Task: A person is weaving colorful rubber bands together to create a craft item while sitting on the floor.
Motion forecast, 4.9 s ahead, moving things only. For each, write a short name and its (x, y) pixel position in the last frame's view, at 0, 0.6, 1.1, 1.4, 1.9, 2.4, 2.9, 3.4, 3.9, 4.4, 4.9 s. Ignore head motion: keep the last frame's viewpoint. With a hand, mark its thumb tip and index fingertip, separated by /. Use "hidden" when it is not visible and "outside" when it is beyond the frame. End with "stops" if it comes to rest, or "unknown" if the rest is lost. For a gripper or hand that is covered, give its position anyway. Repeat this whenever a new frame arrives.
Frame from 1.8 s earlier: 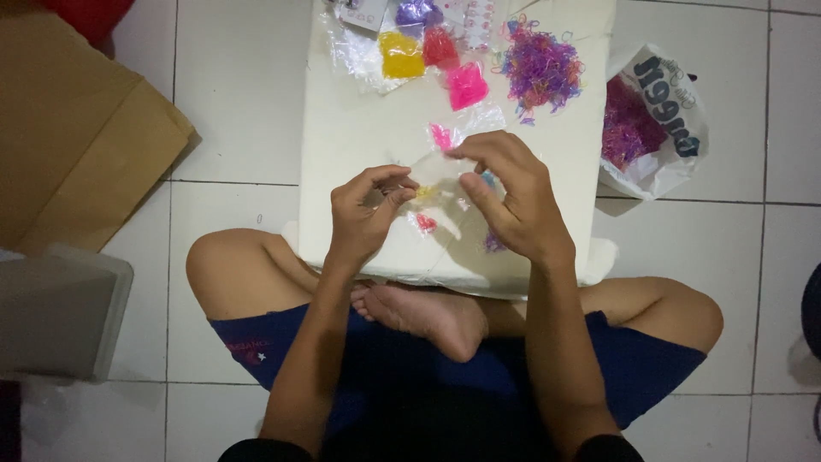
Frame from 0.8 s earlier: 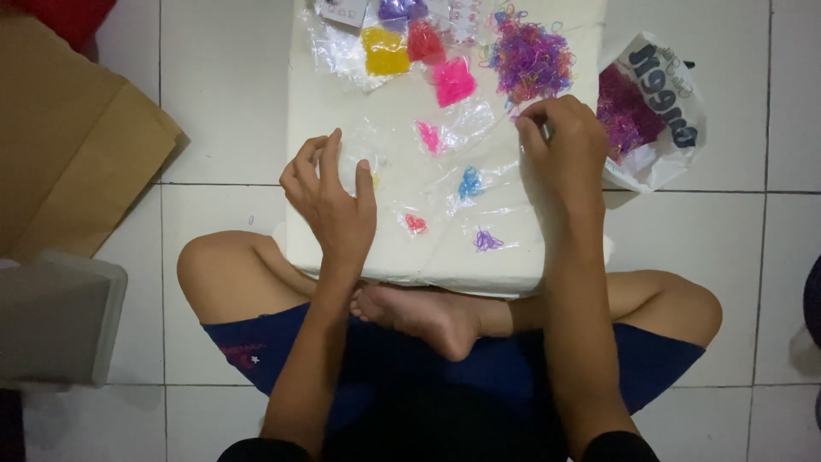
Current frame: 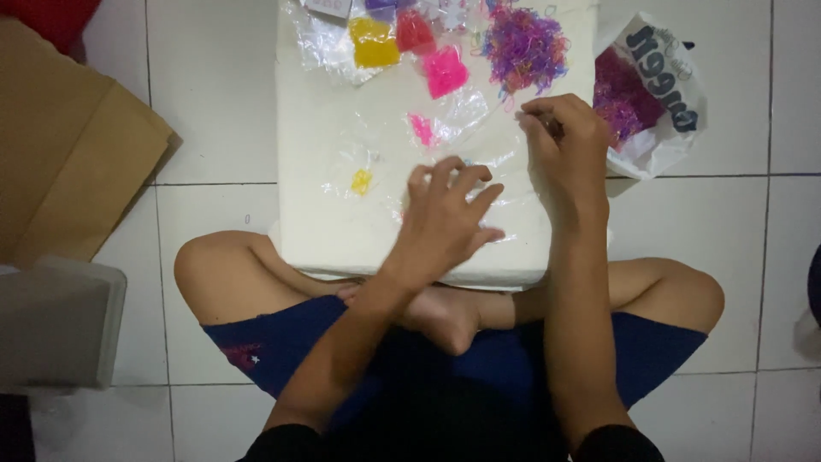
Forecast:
single blue rubber band: hidden hidden (523, 115) (522, 126) (516, 124) (516, 124) (516, 124) (517, 128) (505, 124) hidden hidden
left hand: (498, 228)/(497, 189) (472, 189)/(458, 168) (471, 188)/(456, 167) (474, 189)/(459, 167) (476, 192)/(464, 168) (481, 198)/(464, 170) (468, 194)/(461, 185) (436, 199)/(427, 192) (458, 182)/(454, 169) (452, 168)/(458, 142) (473, 150)/(471, 139)
right hand: (526, 118)/(522, 111) (528, 121)/(522, 117) (532, 121)/(525, 116) (534, 126)/(532, 126) (507, 157)/(503, 154) (502, 171)/(509, 176) (543, 128)/(546, 125) (529, 126)/(524, 128) (510, 130)/(514, 127) (543, 125)/(535, 127) (505, 171)/(502, 176)

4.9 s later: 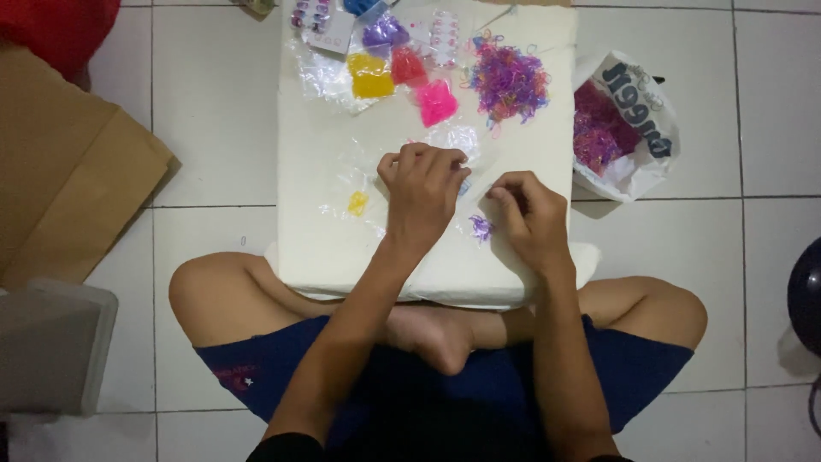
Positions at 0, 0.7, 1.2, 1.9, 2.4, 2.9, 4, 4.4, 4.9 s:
clear bag with a few blue bands: (472, 177) (476, 183) (479, 175) (488, 169) (479, 171) (464, 174) (468, 192) stops
left hand: (467, 166)/(465, 156) (471, 171)/(470, 168) (472, 176)/(469, 164) (465, 171)/(462, 160) (467, 168)/(462, 153) (451, 165)/(445, 138) (410, 159)/(403, 131) (436, 149)/(430, 136) (425, 141)/(418, 130)
right hand: (498, 186)/(495, 191) (500, 168)/(501, 170) (487, 172)/(485, 176) (524, 144)/(513, 156) (575, 127)/(566, 121) (512, 149)/(491, 135) (531, 127)/(529, 130) (517, 127)/(510, 135) (506, 124)/(505, 128)

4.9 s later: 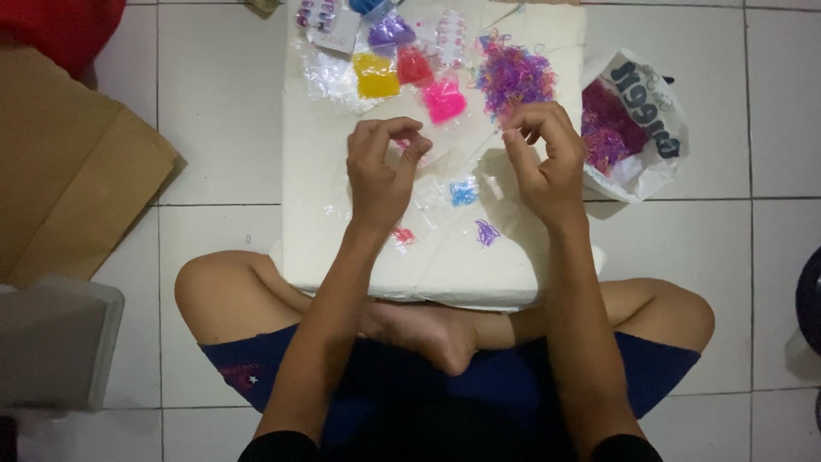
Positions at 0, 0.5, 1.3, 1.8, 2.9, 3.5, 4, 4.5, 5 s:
clear bag with a few pink bands: (443, 144) (443, 146) (446, 155) (455, 165) hidden hidden hidden hidden hidden
left hand: (427, 139)/(420, 128) (436, 147)/(431, 134) (440, 152)/(431, 138) (449, 161)/(452, 139) (456, 170)/(459, 148) (451, 178)/(450, 155) (454, 174)/(450, 149) (450, 181)/(455, 156) (449, 181)/(454, 157)
right hand: (507, 122)/(506, 127) (493, 115)/(489, 120) (492, 130)/(477, 128) (503, 128)/(494, 131) (505, 130)/(504, 130) (501, 132)/(507, 130) (500, 126)/(508, 126) (511, 152)/(517, 152) (515, 161)/(513, 151)

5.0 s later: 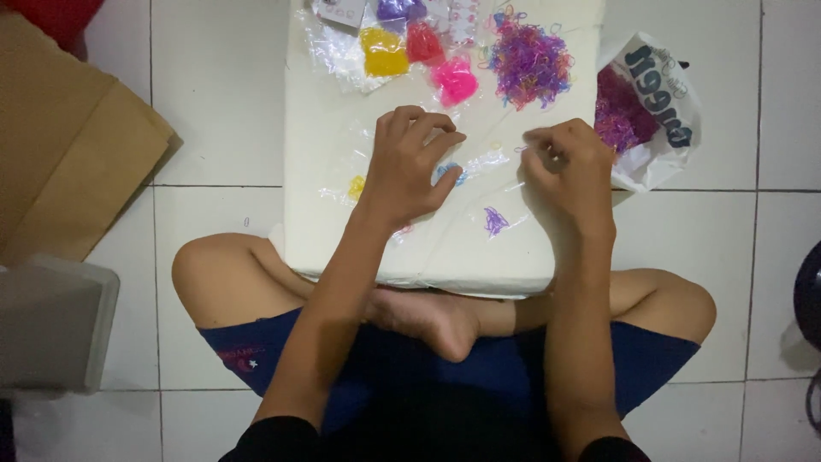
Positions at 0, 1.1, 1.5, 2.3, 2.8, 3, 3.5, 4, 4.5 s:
clear bag with a few purple bands: (496, 217) (496, 217) (515, 204) (508, 212) (509, 214) (506, 219) (500, 218) (492, 224) (492, 224)
single purple rubber band: (521, 149) (551, 188) (546, 193) hidden hidden hidden hidden hidden hidden
left hand: (459, 166)/(465, 141) (512, 219)/(507, 173) (509, 215)/(506, 183) (495, 216)/(493, 193) (497, 220)/(494, 195) (509, 235)/(501, 188) (494, 217)/(489, 185) (496, 215)/(495, 183) (489, 206)/(483, 179)
right hand: (528, 147)/(527, 137) (569, 173)/(562, 173) (558, 185)/(553, 183) (549, 192)/(546, 192) (537, 212)/(528, 199) (534, 207)/(531, 208) (530, 146)/(533, 135) (497, 139)/(495, 130) (510, 127)/(502, 131)

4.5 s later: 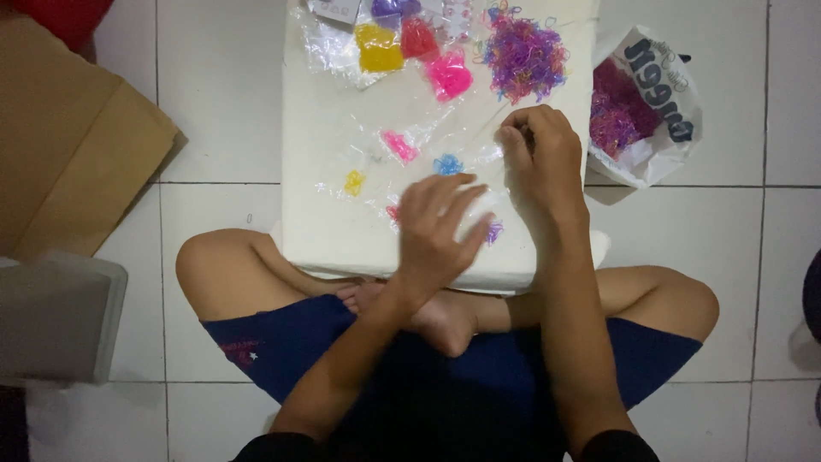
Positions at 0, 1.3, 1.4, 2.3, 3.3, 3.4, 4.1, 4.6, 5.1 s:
clear bag with a few yellow bands: (359, 167) (474, 212) (472, 213) (470, 214) (473, 214) (472, 215) (473, 217) (469, 222) (461, 227)
left hand: (488, 211)/(481, 184) (461, 212)/(450, 192) (461, 211)/(451, 193) (461, 210)/(455, 195) (462, 212)/(459, 198) (463, 213)/(460, 201) (460, 213)/(453, 202) (463, 217)/(457, 202) (468, 225)/(456, 199)
right hand: (510, 130)/(502, 134) (528, 181)/(526, 181) (517, 189)/(518, 187) (489, 205)/(488, 207) (498, 198)/(495, 201) (490, 206)/(486, 207) (492, 208)/(487, 208) (488, 214)/(476, 210) (486, 215)/(478, 193)

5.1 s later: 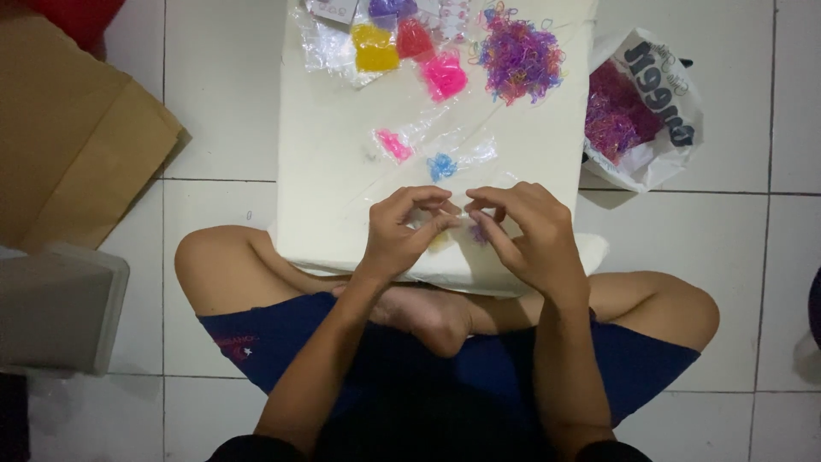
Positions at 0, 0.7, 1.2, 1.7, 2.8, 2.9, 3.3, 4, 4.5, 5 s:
clear bag with a few yellow bands: (453, 223) (446, 211) (444, 208) (445, 204) (340, 176) (338, 176) (333, 177) (322, 179) stops
clear bag with a few pink bands: (405, 139) (405, 139) (405, 139) (405, 139) (405, 139) (405, 139) (405, 139) (440, 153) stops
left hand: (462, 222)/(450, 196) (449, 214)/(430, 184) (449, 214)/(435, 191) (440, 205)/(426, 192) (330, 170)/(343, 145) (333, 181)/(344, 141) (409, 141)/(397, 120) (427, 142)/(424, 129) (428, 146)/(422, 125) (426, 149)/(420, 131)
right hand: (479, 212)/(470, 189) (460, 216)/(459, 212) (459, 220)/(460, 218) (529, 117)/(559, 100) (540, 120)/(539, 116) (540, 121)/(540, 117) (540, 118)/(542, 116) (486, 136)/(486, 139) (482, 155)/(479, 122) (477, 141)/(471, 146)

